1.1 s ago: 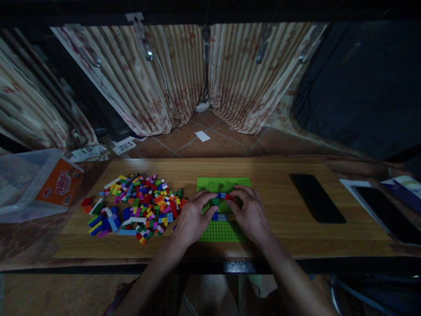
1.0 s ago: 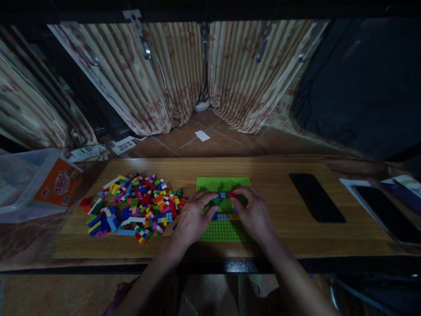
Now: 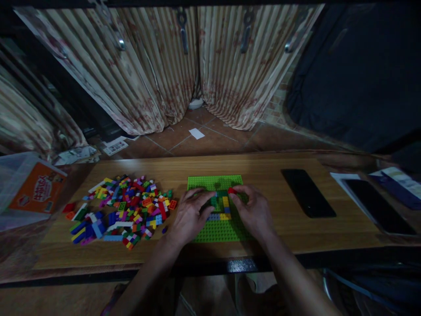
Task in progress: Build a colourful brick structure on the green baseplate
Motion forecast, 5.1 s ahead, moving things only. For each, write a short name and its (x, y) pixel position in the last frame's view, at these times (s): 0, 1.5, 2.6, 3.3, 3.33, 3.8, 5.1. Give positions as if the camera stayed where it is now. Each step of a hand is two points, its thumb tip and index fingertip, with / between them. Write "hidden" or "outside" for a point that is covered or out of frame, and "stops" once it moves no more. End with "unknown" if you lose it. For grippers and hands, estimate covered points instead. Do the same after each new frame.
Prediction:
small red brick: (232, 190) (222, 197) (224, 196) (234, 192) (234, 192) hidden hidden
left hand: (212, 207)/(217, 194) (205, 200)/(207, 190) (204, 199)/(207, 191) (213, 213)/(214, 203) (213, 213)/(213, 203) (211, 213)/(213, 203) (201, 201)/(205, 192)
right hand: (233, 194)/(233, 191) (225, 200)/(222, 197) (228, 199)/(224, 196) (235, 195)/(233, 193) (236, 195)/(234, 193) (227, 196)/(221, 195) (237, 197)/(234, 192)

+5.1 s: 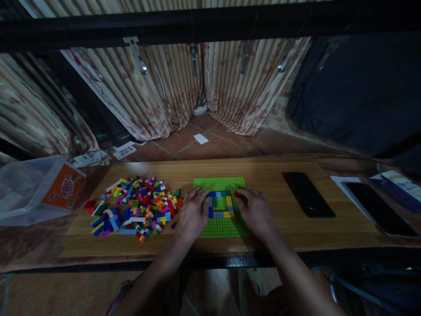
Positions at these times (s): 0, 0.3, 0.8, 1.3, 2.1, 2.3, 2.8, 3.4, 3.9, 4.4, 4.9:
small red brick: hidden hidden hidden hidden hidden hidden (239, 193) (240, 193) (222, 198) stops
left hand: (206, 200)/(210, 192) (212, 200)/(216, 190) (209, 203)/(215, 190) (209, 203)/(217, 192) (209, 204)/(217, 193) (209, 204)/(216, 193) (209, 197)/(216, 190) (213, 198)/(216, 190) (212, 198)/(216, 190) (213, 199)/(216, 191) (216, 197)/(218, 191)
right hand: (240, 197)/(237, 193) (240, 198)/(238, 193) (226, 199)/(221, 200) (221, 201)/(217, 204) (220, 201)/(216, 207) (220, 201)/(216, 207) (246, 194)/(237, 186) (240, 195)/(237, 191) (224, 199)/(219, 197) (223, 198)/(219, 195) (227, 196)/(225, 194)

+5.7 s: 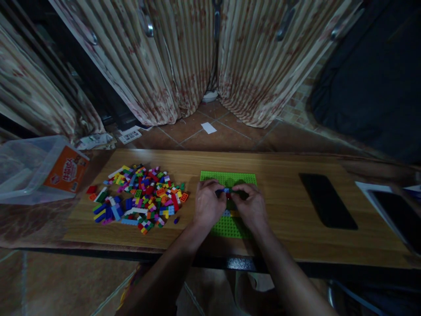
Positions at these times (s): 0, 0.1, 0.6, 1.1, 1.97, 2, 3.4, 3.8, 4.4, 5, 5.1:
long white brick: hidden hidden hidden hidden hidden hidden hidden hidden hidden (189, 180) (198, 183)
long thin red brick: hidden hidden hidden hidden hidden hidden hidden hidden hidden (192, 181) (202, 185)
small yellow brick: hidden hidden hidden hidden hidden hidden hidden hidden hidden (189, 188) (199, 190)
left hand: (221, 193)/(226, 189) (221, 193)/(226, 189) (219, 193)/(226, 188) (222, 196)/(226, 188) (184, 192)/(192, 182) (180, 194)/(188, 184) (150, 191)/(157, 182) (87, 184)/(94, 176) unknown
right hand: (235, 193)/(232, 190) (234, 193)/(231, 190) (237, 194)/(232, 191) (235, 195)/(231, 192) (235, 196)/(233, 194) (236, 195)/(234, 193) (234, 194)/(234, 193) (227, 197)/(228, 195) (227, 197)/(227, 195) (205, 199)/(204, 192) (208, 197)/(208, 189)

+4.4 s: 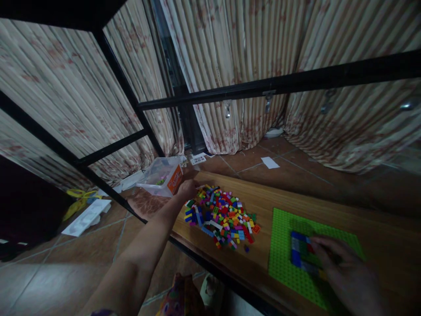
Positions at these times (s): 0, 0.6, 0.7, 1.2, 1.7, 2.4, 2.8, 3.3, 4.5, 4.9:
long white brick: hidden (278, 210) (285, 216) (303, 229) (276, 223) (251, 211) (281, 227) (345, 248) (323, 253) (323, 254)
long thin red brick: hidden (283, 212) (291, 220) hidden hidden (255, 214) (287, 231) (288, 235) (324, 291) (324, 291)
small yellow brick: hidden (277, 218) (286, 223) hidden hidden hidden hidden hidden hidden hidden
right hand: (314, 244)/(310, 242) (295, 235)/(289, 228) (300, 234)/(295, 226) (302, 235)/(295, 226) (278, 234)/(272, 227) (264, 234)/(259, 223) (278, 230)/(280, 219) (346, 243)/(340, 235) (327, 244)/(320, 243) (328, 243)/(321, 245)

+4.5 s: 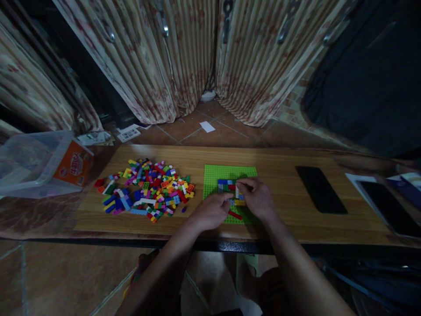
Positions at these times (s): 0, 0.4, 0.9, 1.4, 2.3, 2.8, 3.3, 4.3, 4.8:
long thin red brick: (235, 215) (235, 215) (235, 215) (235, 215) (235, 215) (235, 215) (235, 215) (238, 185) (229, 197)
left hand: (230, 201)/(238, 198) (232, 203)/(240, 201) (232, 202)/(239, 201) (232, 202)/(238, 199) (235, 203)/(240, 200) (235, 202)/(240, 200) (236, 203)/(241, 200) (213, 182)/(216, 174) (218, 194)/(221, 185)
right hand: (238, 183)/(235, 184) (239, 182)/(236, 185) (237, 184)/(236, 186) (240, 185)/(238, 186) (240, 188)/(238, 189) (240, 195)/(240, 193) (240, 196)/(239, 192) (242, 187)/(240, 185) (237, 197)/(232, 197)

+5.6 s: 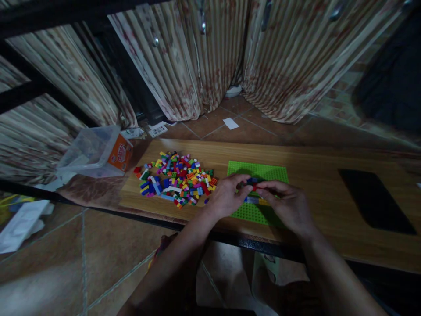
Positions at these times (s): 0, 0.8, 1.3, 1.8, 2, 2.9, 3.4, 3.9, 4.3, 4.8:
long thin red brick: (255, 188) (191, 177) (189, 179) hidden hidden hidden hidden hidden hidden hidden
orange brick: hidden (212, 183) (213, 181) (241, 174) (266, 172) (258, 186) (252, 189) stops
left hand: (250, 188)/(252, 181) (188, 179)/(195, 175) (178, 183)/(189, 178) (210, 178)/(217, 177) (228, 185)/(235, 185) (242, 188)/(248, 187) (238, 191)/(244, 189) (243, 194)/(248, 191) stops
right hand: (257, 190)/(256, 187) (218, 189)/(214, 182) (212, 186)/(206, 178) (244, 170)/(238, 170) (261, 174)/(262, 169) (258, 188)/(253, 184) (255, 189)/(250, 186) (256, 190)/(248, 190) (255, 193)/(244, 191) (256, 194)/(250, 191)

